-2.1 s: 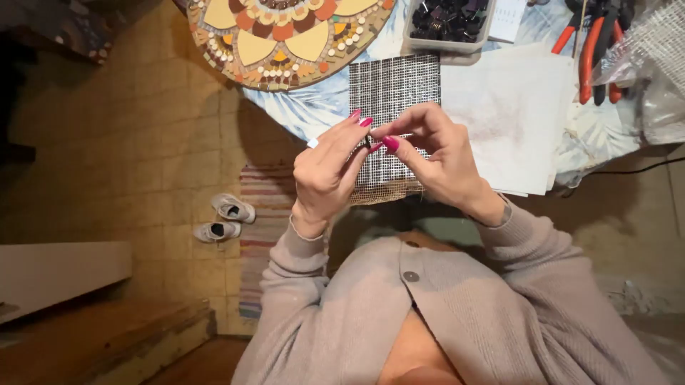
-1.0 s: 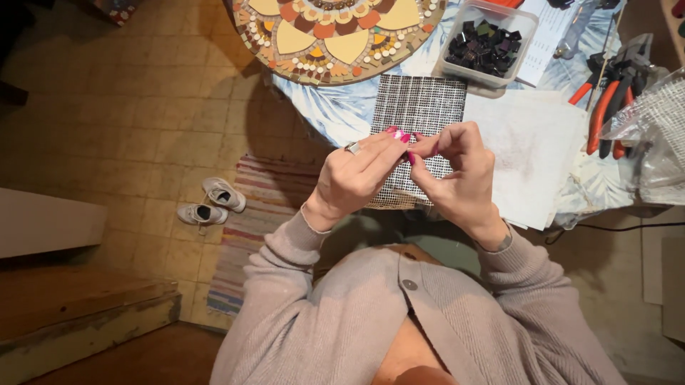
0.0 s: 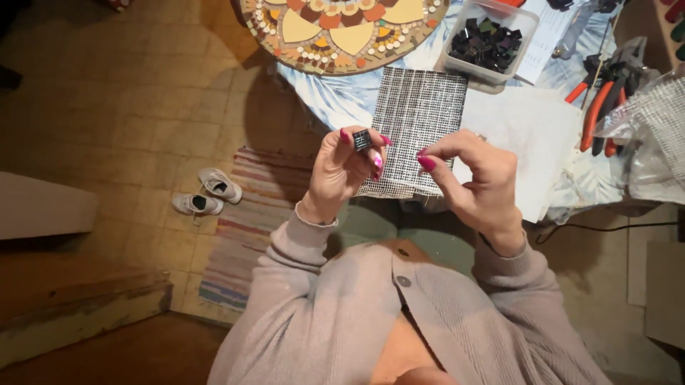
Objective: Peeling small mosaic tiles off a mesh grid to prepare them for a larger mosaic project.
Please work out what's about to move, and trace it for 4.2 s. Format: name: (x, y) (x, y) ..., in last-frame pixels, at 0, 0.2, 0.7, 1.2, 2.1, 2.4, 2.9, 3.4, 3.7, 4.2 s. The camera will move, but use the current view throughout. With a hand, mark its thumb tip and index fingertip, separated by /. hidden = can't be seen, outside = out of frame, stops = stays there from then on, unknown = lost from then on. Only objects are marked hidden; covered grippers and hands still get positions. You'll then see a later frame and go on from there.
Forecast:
small black square mosaic tile: (362, 140) (364, 148) (376, 151) (378, 150) (391, 170) (392, 170) (396, 172) (400, 176) (401, 172) (382, 158)
left hand: (342, 128)/(380, 136) (343, 132)/(381, 148) (372, 145)/(391, 149) (368, 139)/(391, 139) (402, 178)/(402, 148) (399, 177)/(397, 153) (391, 170)/(394, 157) (398, 182)/(399, 164) (394, 185)/(396, 168) (389, 160)/(388, 146)
right hand: (422, 154)/(420, 156) (407, 153)/(414, 138) (372, 160)/(367, 134) (375, 149)/(375, 149) (396, 164)/(401, 176) (399, 159)/(392, 171) (400, 162)/(392, 165) (406, 167)/(395, 168) (407, 163)/(393, 169) (404, 165)/(434, 165)

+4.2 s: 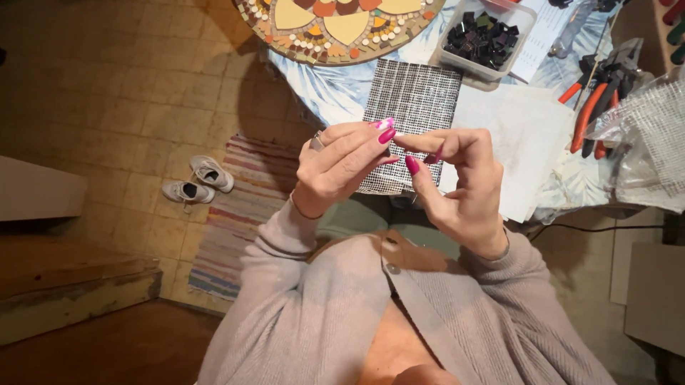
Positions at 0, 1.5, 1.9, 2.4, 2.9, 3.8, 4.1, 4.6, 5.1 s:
small black square mosaic tile: (387, 149) (394, 153) (374, 138) (383, 145) (396, 160) (402, 162) (401, 162) (403, 164) (391, 166)
left hand: (394, 151)/(395, 136) (400, 153)/(403, 137) (360, 132)/(382, 120) (377, 147)/(390, 128) (401, 163)/(404, 146) (403, 156)/(411, 147) (401, 158)/(409, 146) (403, 159)/(408, 148) (394, 170)/(402, 152)
right hand: (408, 156)/(439, 158) (421, 146)/(452, 163) (415, 147)/(440, 159) (415, 144)/(420, 132) (409, 165)/(439, 166) (410, 160)/(440, 167) (409, 160)/(441, 164) (410, 158)/(447, 165) (422, 148)/(455, 158)

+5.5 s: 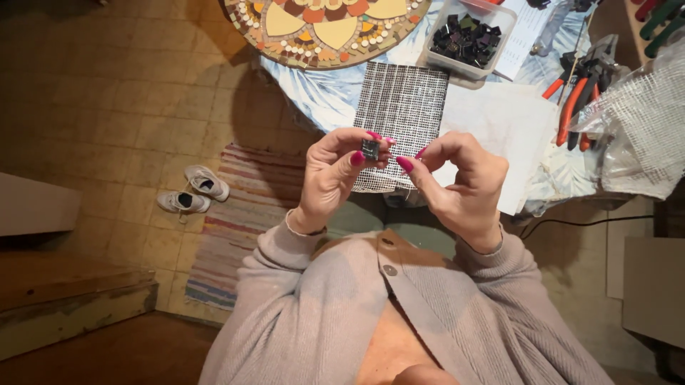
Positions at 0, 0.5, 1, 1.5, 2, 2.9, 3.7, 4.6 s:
small black square mosaic tile: (370, 150) (380, 153) (379, 155) (384, 153) (413, 141) (417, 146) (409, 149) (417, 148)
left hand: (359, 152)/(370, 136) (373, 157)/(382, 138) (374, 156)/(381, 139) (376, 150)/(387, 137) (407, 129)/(415, 137) (410, 120)/(416, 139) (405, 135)/(409, 152) (400, 149)/(412, 148)
right hand: (404, 157)/(424, 160) (386, 157)/(390, 149) (392, 154)/(388, 149) (387, 157)/(393, 148) (419, 146)/(420, 145) (427, 151)/(421, 153) (406, 158)/(416, 132) (421, 152)/(420, 142)

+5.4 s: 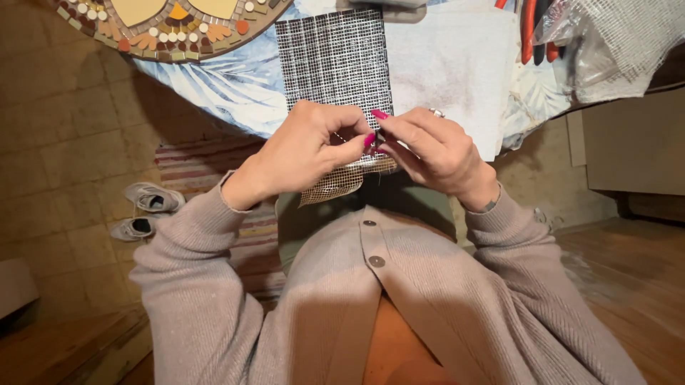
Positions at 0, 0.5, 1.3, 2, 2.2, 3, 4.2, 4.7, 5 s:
small black square mosaic tile: (380, 137) (387, 149) (368, 146) (367, 150) (366, 152) (365, 152) hidden hidden hidden
mesh-backed sheet of dark iridescent tiles: (337, 98) (337, 98) (337, 98) (337, 98) (337, 98) (337, 98) (337, 98) (337, 98) (329, 110)
left hand: (368, 139)/(367, 149) (367, 127)/(358, 137) (349, 162)/(364, 155) (353, 162)/(361, 164) (353, 160)/(357, 161) (363, 155)/(352, 165) (266, 169)/(269, 171) (337, 184)/(337, 166) (323, 155)/(332, 153)
right hand: (383, 134)/(378, 120) (383, 153)/(383, 138) (372, 141)/(371, 134) (373, 145)/(370, 141) (375, 145)/(370, 142) (373, 145)/(370, 146) (414, 58)/(421, 53) (375, 176)/(373, 156) (375, 147)/(375, 146)

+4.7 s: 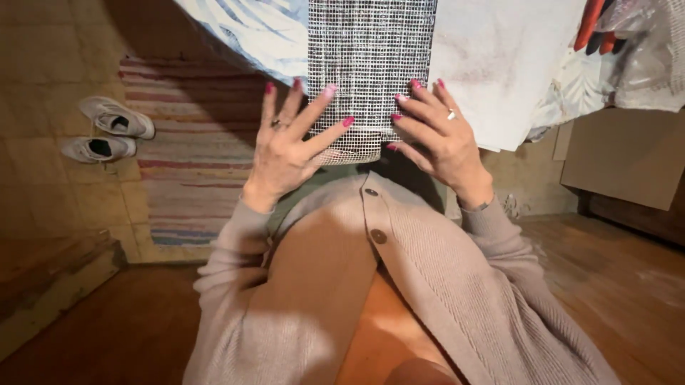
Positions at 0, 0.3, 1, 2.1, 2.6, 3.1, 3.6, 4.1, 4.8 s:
mesh-backed sheet of dark iridescent tiles: (368, 59) (365, 47) (365, 13) (403, 22) (416, 63) (414, 70) (414, 69) (410, 64) (438, 44)
left hand: (341, 141)/(348, 120) (336, 104)/(347, 103) (333, 54)/(314, 77) (359, 86)/(361, 67) (368, 73)/(370, 78) (352, 149)/(364, 148) (350, 160)/(363, 151) (355, 142)/(362, 133) (393, 94)/(394, 55)
right hand: (389, 140)/(393, 116) (396, 105)/(395, 104) (430, 56)/(408, 51) (447, 75)/(477, 39) (438, 75)/(477, 25) (413, 178)/(411, 178) (414, 177)/(412, 177) (422, 154)/(421, 151) (492, 94)/(472, 119)

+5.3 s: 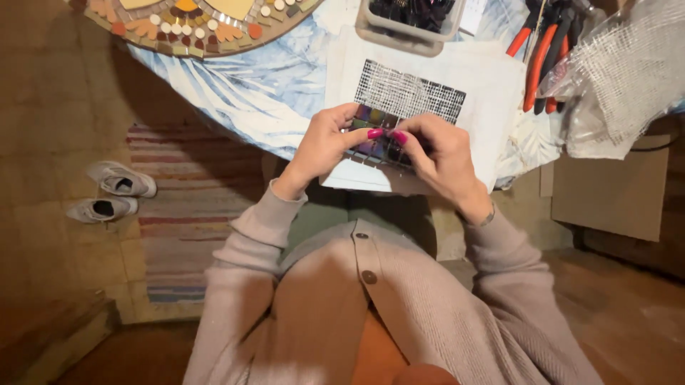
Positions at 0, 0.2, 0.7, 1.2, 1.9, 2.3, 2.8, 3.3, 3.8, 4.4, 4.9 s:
mesh-backed sheet of dark iridescent tiles: (405, 122) (408, 121) (401, 123) (400, 119) (403, 126) (409, 128) (417, 124) (420, 116) (427, 108) (420, 121) (421, 124)
left hand: (379, 137)/(378, 122) (380, 138)/(379, 130) (368, 143)/(378, 113) (368, 139)/(374, 113) (350, 130)/(377, 122) (357, 141)/(384, 122) (368, 138)/(378, 121) (379, 133)/(386, 122) (382, 131)/(399, 105) (368, 143)/(399, 107) (370, 144)/(398, 118)
right hand: (396, 134)/(396, 132) (376, 125)/(395, 114) (386, 100)/(394, 93) (382, 108)/(387, 102) (383, 119)/(387, 106) (388, 118)/(391, 110) (382, 110)/(397, 106) (386, 88)/(391, 95) (388, 75)/(392, 86) (390, 79)/(392, 89) (395, 88)/(394, 94)

